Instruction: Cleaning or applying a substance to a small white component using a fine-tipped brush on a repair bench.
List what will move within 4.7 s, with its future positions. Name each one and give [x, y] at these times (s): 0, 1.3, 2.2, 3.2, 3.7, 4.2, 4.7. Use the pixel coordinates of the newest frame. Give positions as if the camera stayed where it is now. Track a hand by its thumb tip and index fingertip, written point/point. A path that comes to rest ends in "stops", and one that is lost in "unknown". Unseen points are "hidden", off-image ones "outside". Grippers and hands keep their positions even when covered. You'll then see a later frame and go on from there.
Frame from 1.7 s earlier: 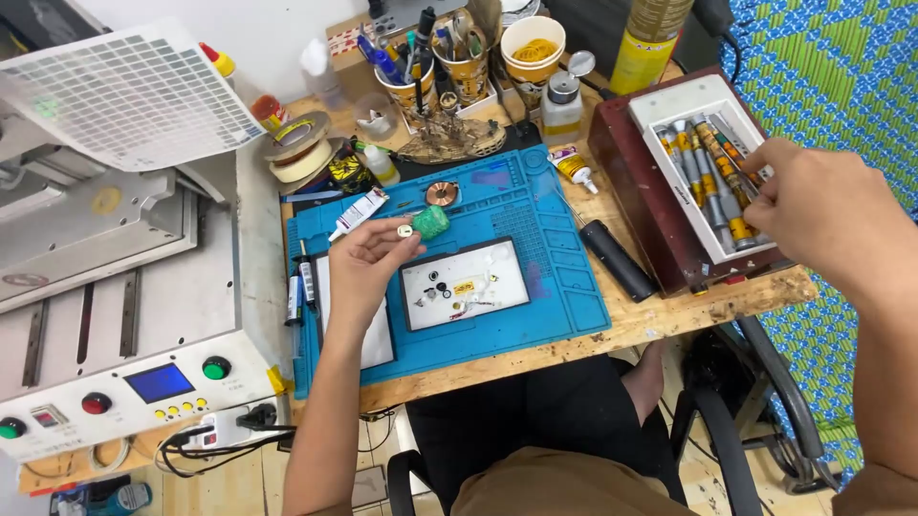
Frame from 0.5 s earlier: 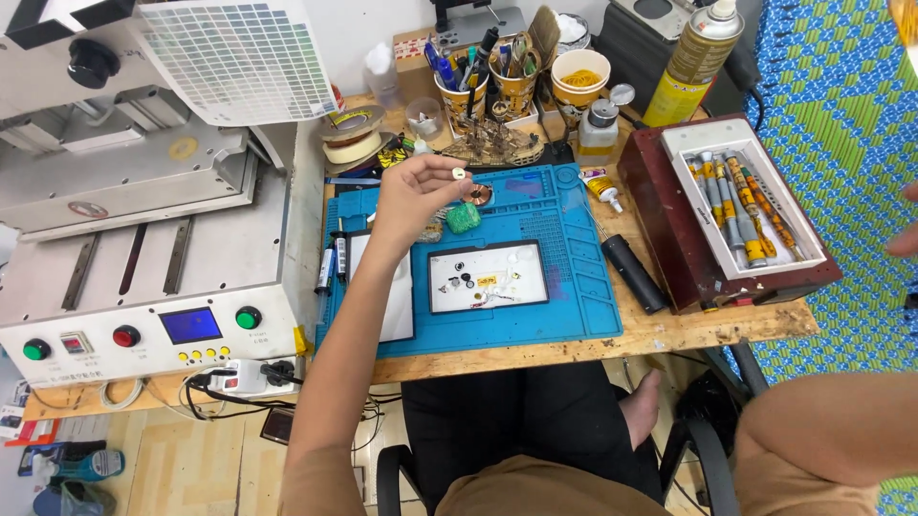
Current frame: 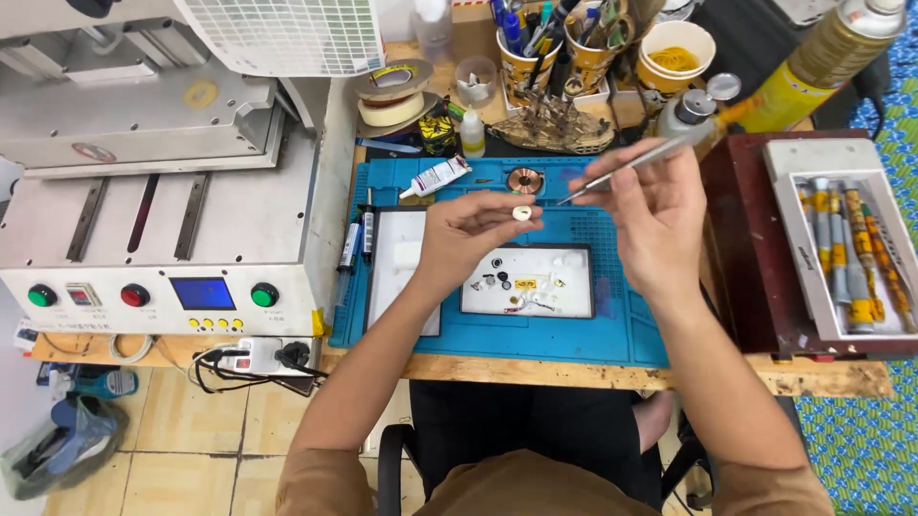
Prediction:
metal tweezers with yellow taped end: [660, 149] [642, 229] [628, 248] [633, 245] [635, 242] [634, 242] [629, 248]
right hand: [621, 172]/[623, 163] [583, 222]/[601, 217] [571, 230]/[585, 232] [572, 229]/[589, 227] [575, 228]/[593, 224] [572, 229]/[589, 226] [569, 231]/[585, 229]

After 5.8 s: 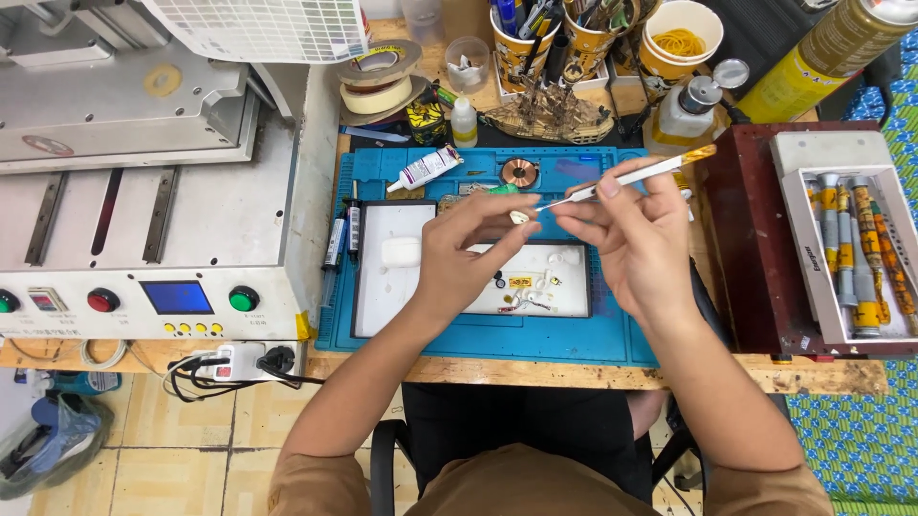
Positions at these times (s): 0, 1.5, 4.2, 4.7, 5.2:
small white earbud shell: [518, 216] hidden hidden [523, 196] [569, 173]
metal tweezers with yellow taped end: [628, 178] [591, 192] hidden [566, 180] [610, 159]
left hand: [534, 228]/[536, 198] [537, 223]/[540, 216] outside outside [566, 191]/[570, 161]
right hand: [608, 184]/[611, 180] [570, 214]/[556, 206] unknown

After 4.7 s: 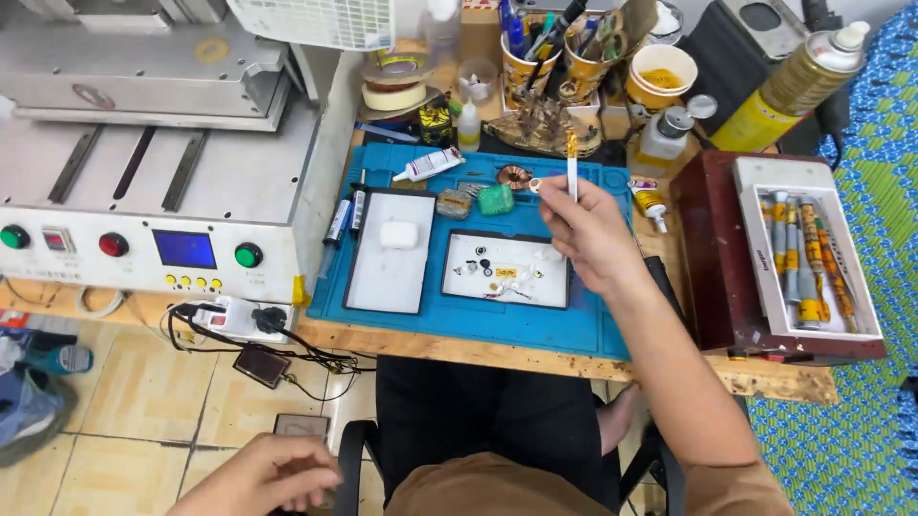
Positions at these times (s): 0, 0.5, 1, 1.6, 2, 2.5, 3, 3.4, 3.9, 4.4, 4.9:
small white earbud shell: [535, 185] [576, 171] [529, 155] [521, 157] hidden hidden hidden hidden hidden hidden hidden
metal tweezers with yellow taped end: [572, 176] [611, 164] [587, 197] [573, 219] [612, 171] [596, 177] [580, 180] [583, 179] [600, 169] [581, 207] [602, 183]
white cotton wad: [552, 255] [552, 255] [552, 255] [561, 240] [572, 186] [562, 194] [559, 187] [557, 185] [573, 175] [565, 223] [573, 239]
left hand: [332, 473]/[339, 481] [571, 185]/[578, 159] [532, 168]/[533, 148] [524, 163]/[529, 145] [543, 174]/[552, 158] [550, 190]/[561, 178] [544, 186]/[556, 178] [545, 186]/[554, 178] [522, 160]/[527, 154] [535, 167]/[537, 159] [538, 171]/[541, 162]
right hand: [542, 186]/[540, 193] [585, 175]/[577, 182] [565, 212]/[565, 211] [567, 237]/[572, 242] [566, 192]/[576, 173] [559, 196]/[564, 177] [546, 188]/[548, 177] [555, 186]/[552, 183] [569, 176]/[568, 178] [573, 231]/[573, 223] [587, 186]/[581, 195]

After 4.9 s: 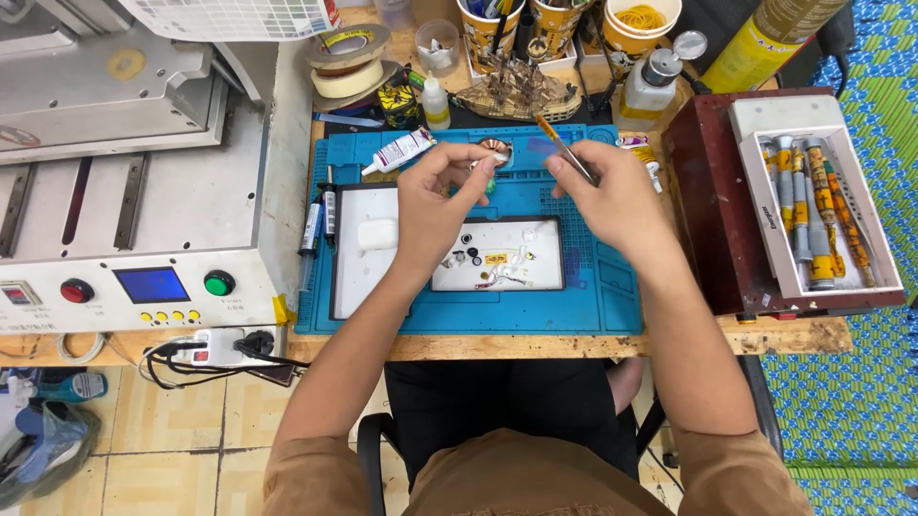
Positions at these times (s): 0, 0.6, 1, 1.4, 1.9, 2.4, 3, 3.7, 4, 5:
metal tweezers with yellow taped end: [571, 158] [561, 175] [581, 135] [576, 145] [577, 144] [570, 151] [556, 165] [553, 171] [641, 142] [602, 154]
tiny white cotton tuft: [493, 161] [517, 178] [520, 175] [524, 171] [523, 174] hidden hidden hidden hidden [505, 169]
left hand: [492, 163]/[494, 151] [513, 188]/[522, 178] [515, 186]/[522, 167] [514, 181]/[520, 165] [515, 181]/[515, 165] [521, 195]/[522, 172] [516, 193]/[512, 176] [497, 172]/[503, 164] [494, 168]/[499, 161] [500, 167]/[504, 155]
right hand: [554, 165]/[550, 176] [524, 179]/[521, 171] [571, 135]/[555, 167] [535, 151]/[533, 163] [532, 155]/[536, 165] [543, 143]/[532, 177] [521, 165]/[520, 183] [529, 163]/[515, 209] [656, 121]/[579, 134] [572, 140]/[551, 150]

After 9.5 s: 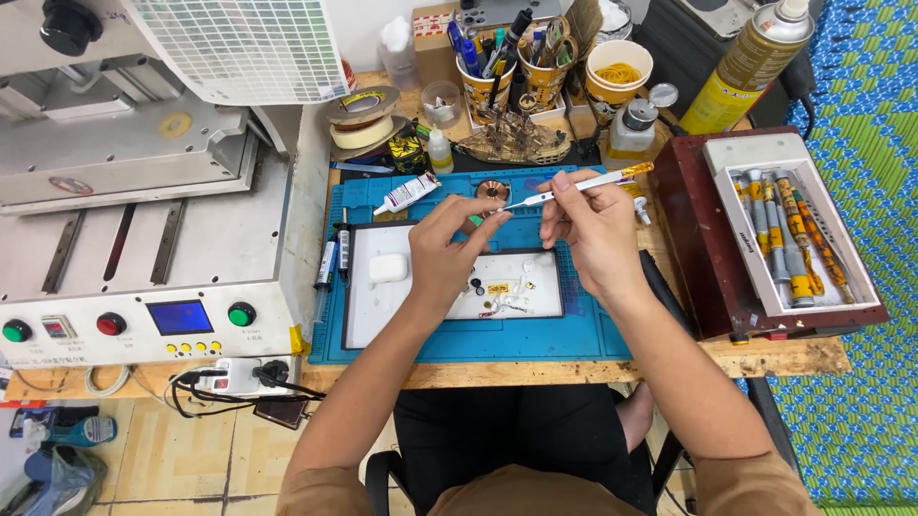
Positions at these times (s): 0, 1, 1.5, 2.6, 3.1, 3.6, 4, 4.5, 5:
small white earbud shell: hidden [502, 207] [505, 207] [509, 218] [512, 233] [512, 232] [512, 228] [506, 223] [498, 210]
metal tweezers with yellow taped end: [579, 188] [690, 104] [682, 112] [670, 189] [644, 240] [617, 264] [619, 259] [607, 255] [589, 245]
tiny white cotton tuft: [503, 209] hidden hidden [560, 181] [537, 239] [516, 230] [515, 226] [509, 216] [499, 203]
left hand: [506, 215]/[504, 203] [506, 216]/[510, 198] [510, 215]/[515, 196] [510, 232]/[515, 205] [520, 245]/[524, 219] [517, 246]/[516, 219] [515, 242]/[516, 215] [511, 235]/[512, 207] [503, 222]/[504, 196]
right hand: [560, 176]/[542, 189] [668, 92]/[659, 101] [666, 95]/[653, 109] [668, 175]/[634, 182] [632, 233]/[598, 240] [583, 251]/[567, 248] [581, 242]/[566, 241] [574, 243]/[558, 236] [546, 231]/[533, 226]

